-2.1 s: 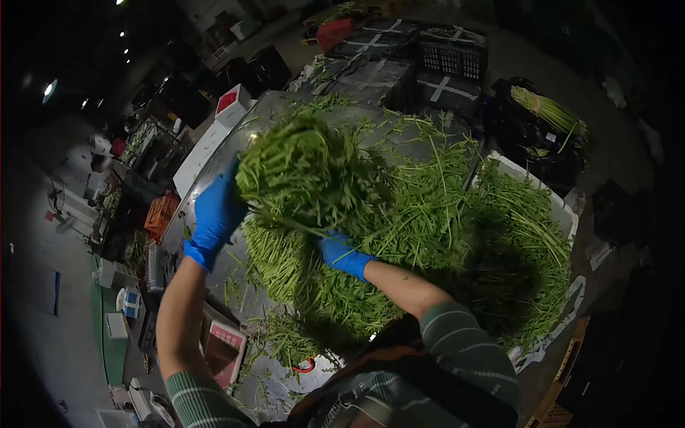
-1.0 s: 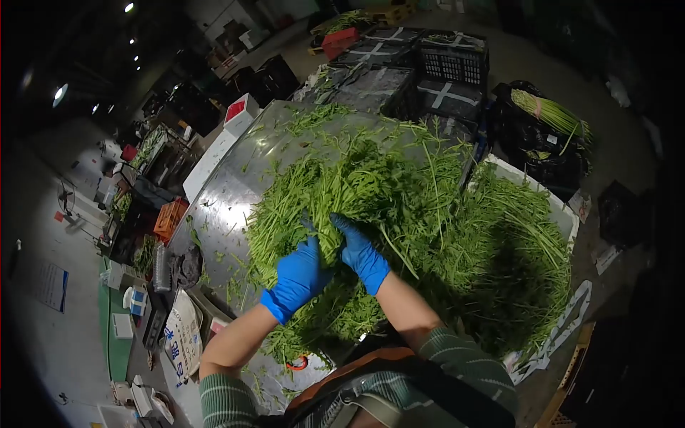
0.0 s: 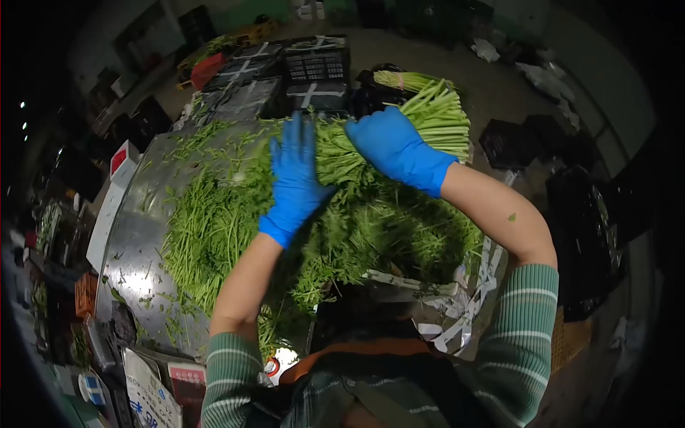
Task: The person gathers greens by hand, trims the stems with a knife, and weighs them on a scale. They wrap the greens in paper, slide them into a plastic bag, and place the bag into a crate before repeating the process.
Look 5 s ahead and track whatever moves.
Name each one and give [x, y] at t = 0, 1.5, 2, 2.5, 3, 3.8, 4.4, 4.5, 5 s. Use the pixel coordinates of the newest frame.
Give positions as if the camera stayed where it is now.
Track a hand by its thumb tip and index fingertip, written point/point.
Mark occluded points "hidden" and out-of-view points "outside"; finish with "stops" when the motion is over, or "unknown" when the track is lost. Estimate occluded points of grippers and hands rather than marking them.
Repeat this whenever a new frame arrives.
bunch of leafy greens: [359, 150] [375, 125] [397, 201] [392, 205] [356, 160] [329, 180] [365, 177] [365, 209] [318, 217]
knife with wooden handle: hidden [413, 239] [430, 188] [415, 178] [401, 206] [377, 248] stops
left hand: [341, 187]/[320, 124] [383, 131]/[376, 125] [398, 184]/[398, 177] [396, 186]/[395, 181] [365, 130]/[360, 123] [295, 222]/[287, 190] [243, 241]/[244, 227] [244, 238]/[246, 223] [291, 219]/[284, 173]
right hand: [368, 136]/[357, 126] [408, 247]/[413, 235] [431, 217]/[438, 211] [417, 202]/[424, 203] [411, 234]/[416, 232] [358, 185]/[355, 167] [372, 187]/[371, 186] [382, 187]/[379, 186] [319, 203]/[301, 194]

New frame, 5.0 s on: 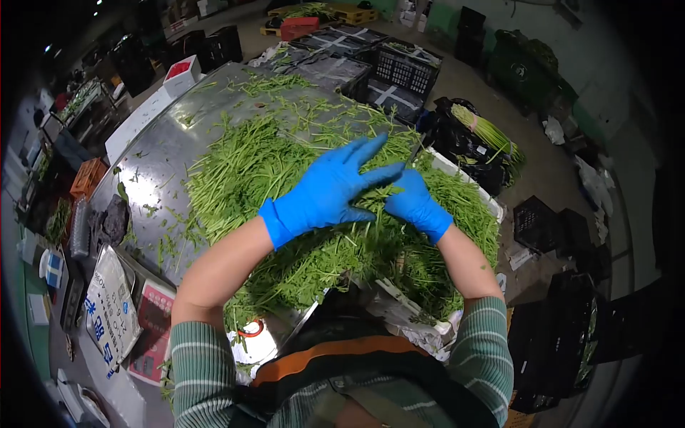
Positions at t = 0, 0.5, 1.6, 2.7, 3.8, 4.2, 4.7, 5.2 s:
bunch of leafy greens: [380, 209] [363, 184] [388, 193] [374, 182] [234, 216] [86, 313] [107, 330] [107, 330]
left hand: [371, 198]/[392, 155] [334, 190]/[317, 155] [318, 170]/[320, 140] [357, 199]/[354, 173] [246, 209]/[242, 193] [98, 306]/[87, 290] [149, 270]/[141, 253] [297, 265]/[266, 224]
right hand: [387, 197]/[375, 180] [397, 172]/[382, 145] [409, 172]/[400, 161] [402, 172]/[395, 142] [280, 249]/[265, 213] [279, 240]/[266, 223] [298, 248]/[285, 230] [322, 267]/[312, 253]

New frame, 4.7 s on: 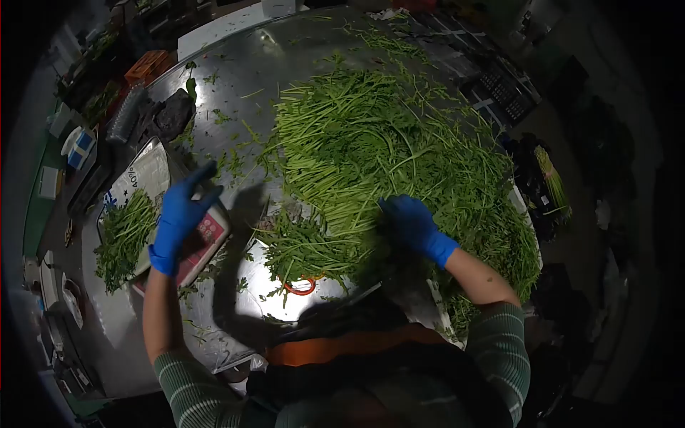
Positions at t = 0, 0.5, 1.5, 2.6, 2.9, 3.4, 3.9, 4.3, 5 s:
bunch of leafy greens: hidden hidden [389, 152] [371, 152] [376, 142] [411, 181] [358, 122] [339, 132] [435, 143]
left hand: [218, 191]/[214, 166] [380, 241]/[362, 185] [364, 176]/[367, 176] [339, 180]/[349, 183] [366, 212]/[361, 192] [382, 227]/[366, 182] [344, 156]/[355, 137] [338, 149]/[364, 125] [403, 132]/[406, 102]
right hand: [390, 226]/[384, 202] [404, 253]/[401, 236] [425, 206]/[424, 197] [430, 184]/[429, 174] [409, 169]/[391, 162] [429, 191]/[412, 172] [384, 197]/[411, 145] [363, 206]/[409, 129] [495, 158]/[493, 120]

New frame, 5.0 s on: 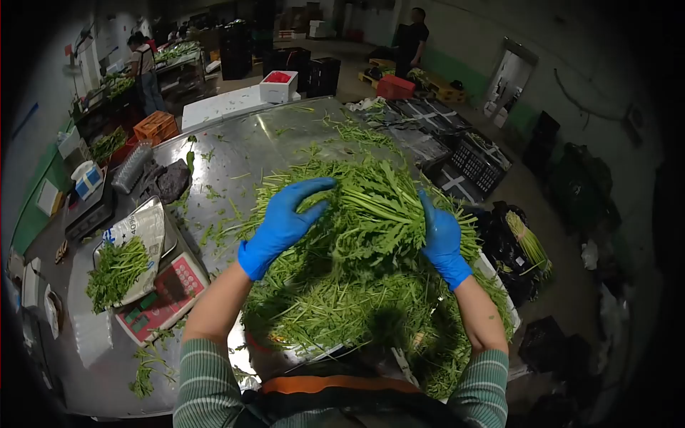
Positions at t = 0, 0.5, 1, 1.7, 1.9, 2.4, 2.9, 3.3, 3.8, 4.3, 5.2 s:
bunch of leafy greens: [375, 219] [375, 240] [390, 226] [402, 251] [410, 224] [376, 258] [356, 272] [358, 277] [355, 277] [338, 246] [512, 198]
knife with wooden handle: hidden [420, 338] [420, 338] [420, 338] [420, 338] hidden hidden hidden hidden [452, 321] [481, 330]
left hand: [331, 210]/[335, 187] [360, 235]/[365, 208] [292, 216]/[298, 198] [347, 228]/[356, 238] [362, 256]/[366, 242] [349, 246]/[365, 252] [343, 273]/[356, 275] [351, 280]/[359, 281] [347, 282]/[355, 284] [321, 262]/[322, 263] [520, 191]/[515, 178]
right hand: [431, 225]/[422, 192] [421, 249]/[412, 208] [454, 239]/[451, 200] [439, 215]/[418, 201] [428, 203]/[409, 190] [397, 219]/[393, 197] [350, 297]/[371, 271] [415, 291]/[411, 281] [403, 335]/[407, 338] [443, 329]/[440, 330] [463, 357]/[470, 351]

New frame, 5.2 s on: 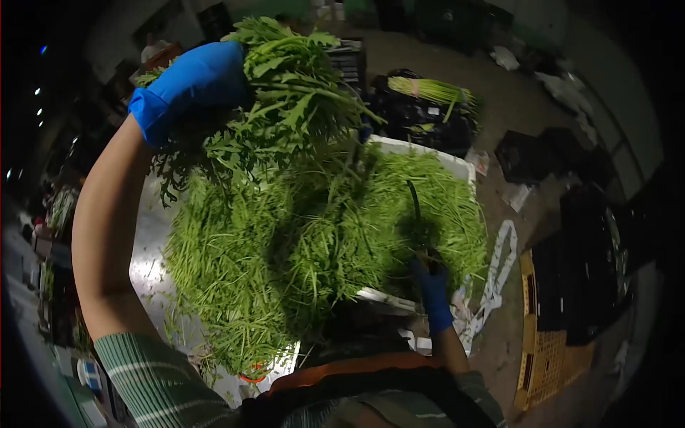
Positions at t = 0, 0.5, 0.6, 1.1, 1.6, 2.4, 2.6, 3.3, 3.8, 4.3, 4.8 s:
bunch of leafy greens: [262, 107] [398, 215] [396, 211] [389, 219] [386, 213] [276, 261] [242, 273] [244, 259] [285, 265] [426, 207] [383, 206]
knife with wooden handle: [418, 219] [435, 212] [427, 207] [406, 182] [412, 239] [335, 215] [304, 205] [310, 217] stops
left hand: [259, 94]/[249, 87] [397, 195]/[395, 195] [393, 193]/[392, 194] [393, 195]/[394, 195] [387, 201]/[385, 194] [262, 243]/[256, 214] [221, 257]/[230, 233] [244, 244]/[240, 226] [282, 271]/[277, 245] [283, 296]/[286, 276] [279, 278]/[283, 262]
right hand: [414, 264]/[420, 250] [433, 240]/[430, 241] [425, 232]/[427, 235] [409, 199]/[417, 206] [407, 246]/[413, 252] [274, 240]/[262, 198] [313, 219]/[308, 215] [234, 292]/[235, 237] [294, 270]/[283, 259] [404, 200]/[393, 189] [403, 219]/[402, 215]

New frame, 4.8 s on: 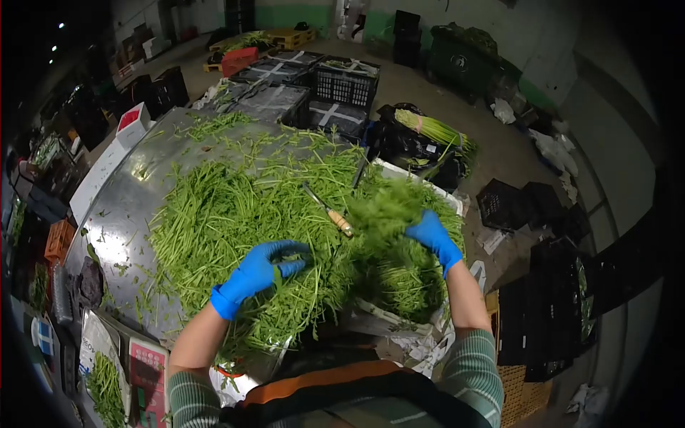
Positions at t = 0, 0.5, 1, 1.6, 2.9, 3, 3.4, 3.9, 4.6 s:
bunch of leafy greens: [394, 219] [341, 217] [330, 209] [330, 218] [232, 240] [192, 258] [79, 387] [110, 387] [110, 387]
left hand: [304, 264]/[307, 250] [287, 223]/[285, 185] [267, 216]/[262, 201] [283, 213]/[280, 207] [227, 225]/[219, 213] [176, 256]/[164, 241] [83, 379]/[67, 368] outside outside
right hand: [408, 234]/[406, 231] [365, 221]/[366, 197] [353, 214]/[353, 193] [347, 227]/[347, 197] [251, 266]/[231, 234] [229, 279]/[199, 249] [198, 332]/[181, 320] outside [198, 419]/[194, 416]

